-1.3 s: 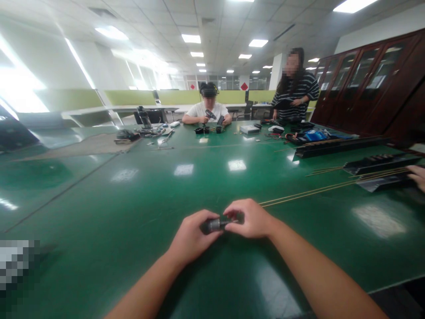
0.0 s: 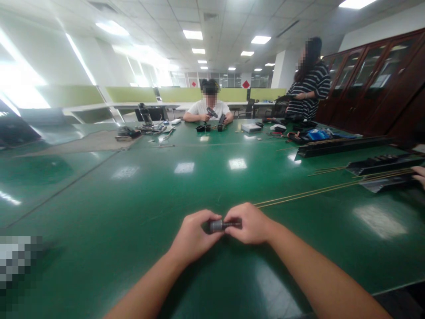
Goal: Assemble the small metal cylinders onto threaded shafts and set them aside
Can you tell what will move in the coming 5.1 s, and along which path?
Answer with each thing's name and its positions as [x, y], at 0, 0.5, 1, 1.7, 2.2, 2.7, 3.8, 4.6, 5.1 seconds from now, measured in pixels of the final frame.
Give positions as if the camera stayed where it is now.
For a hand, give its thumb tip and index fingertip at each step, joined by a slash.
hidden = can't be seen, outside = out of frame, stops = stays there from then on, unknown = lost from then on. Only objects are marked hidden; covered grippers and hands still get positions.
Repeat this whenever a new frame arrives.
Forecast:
metal cylinder with threaded shaft: [216, 226] [215, 226] [215, 226] [214, 225] [214, 225] [213, 222] [209, 219] [208, 217] [205, 215]
left hand: [223, 230]/[221, 223] [221, 230]/[221, 223] [220, 230]/[219, 223] [220, 229]/[219, 222] [220, 228]/[219, 222] [219, 227]/[217, 219] [214, 225]/[214, 216] [213, 223]/[212, 214] [210, 220]/[209, 211]
right hand: [228, 232]/[225, 228] [228, 231]/[225, 229] [228, 231]/[226, 230] [225, 230]/[227, 229] [226, 229]/[228, 228] [227, 227]/[228, 226] [230, 223]/[230, 221] [232, 221]/[232, 219] [233, 221]/[233, 219]

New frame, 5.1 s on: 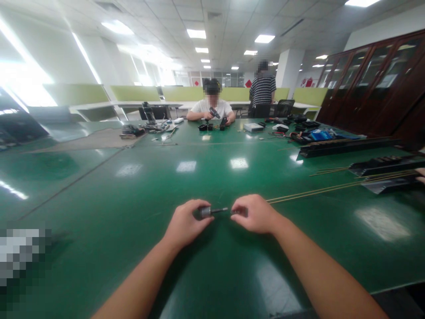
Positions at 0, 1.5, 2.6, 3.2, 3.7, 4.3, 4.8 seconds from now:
metal cylinder with threaded shaft: hidden hidden hidden hidden [175, 205] [217, 216] [218, 219]
left hand: [211, 217]/[210, 208] [178, 236]/[182, 224] unknown
right hand: [234, 218]/[233, 216] [228, 228]/[227, 225] [229, 231]/[227, 231] [228, 234]/[226, 231] [228, 231]/[235, 233] [228, 233]/[229, 222] [229, 230]/[226, 217]

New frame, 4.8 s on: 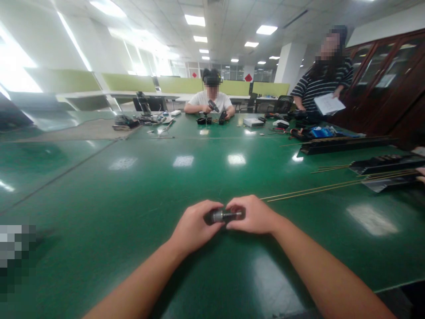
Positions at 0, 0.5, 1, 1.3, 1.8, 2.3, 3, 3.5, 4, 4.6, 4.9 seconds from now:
right hand: [229, 228]/[227, 215] [231, 224]/[227, 217] [231, 223]/[227, 216] [232, 223]/[227, 216] [231, 222]/[227, 217] stops

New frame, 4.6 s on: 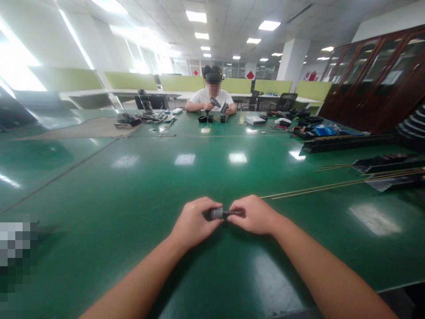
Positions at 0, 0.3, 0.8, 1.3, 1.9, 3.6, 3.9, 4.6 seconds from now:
metal cylinder with threaded shaft: [216, 214] [216, 213] [214, 212] [214, 211] [212, 211] [177, 192] [156, 207] [34, 291]
left hand: [221, 218]/[223, 210] [219, 217]/[222, 209] [218, 217]/[220, 208] [217, 216]/[220, 207] [216, 215]/[219, 206] [187, 198]/[179, 190] unknown
right hand: [230, 218]/[231, 218] [231, 217]/[232, 217] [232, 216]/[232, 216] [233, 215]/[234, 215] [234, 214]/[234, 214] [236, 216]/[236, 215] [235, 217]/[235, 215] [232, 219]/[241, 224]

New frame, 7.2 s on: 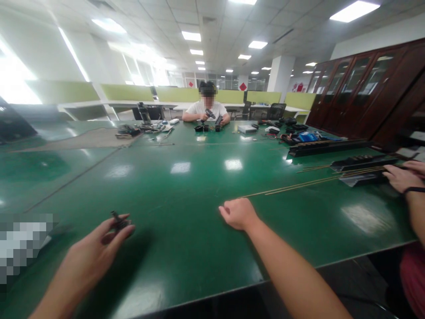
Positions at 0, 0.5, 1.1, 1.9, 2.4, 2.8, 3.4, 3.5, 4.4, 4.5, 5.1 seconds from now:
metal cylinder with threaded shaft: [120, 224] [206, 200] [206, 211] [208, 217] [208, 218] [207, 217] [207, 216] stops
left hand: [139, 222]/[136, 213] [210, 204]/[209, 197] [211, 218]/[212, 208] [212, 225]/[213, 213] [212, 224]/[212, 218] [212, 223]/[210, 217] [212, 222]/[210, 216] [212, 222]/[210, 215] [212, 221]/[211, 214] [211, 221]/[211, 213] [210, 218]/[209, 211]
right hand: [221, 208]/[229, 213] [217, 208]/[225, 211] [227, 218]/[219, 209] [220, 225]/[216, 214] [219, 225]/[216, 218] [219, 224]/[215, 220] [218, 221]/[216, 219] [219, 221]/[216, 219] [219, 220]/[219, 218] [219, 219]/[219, 218] [221, 217]/[221, 216]

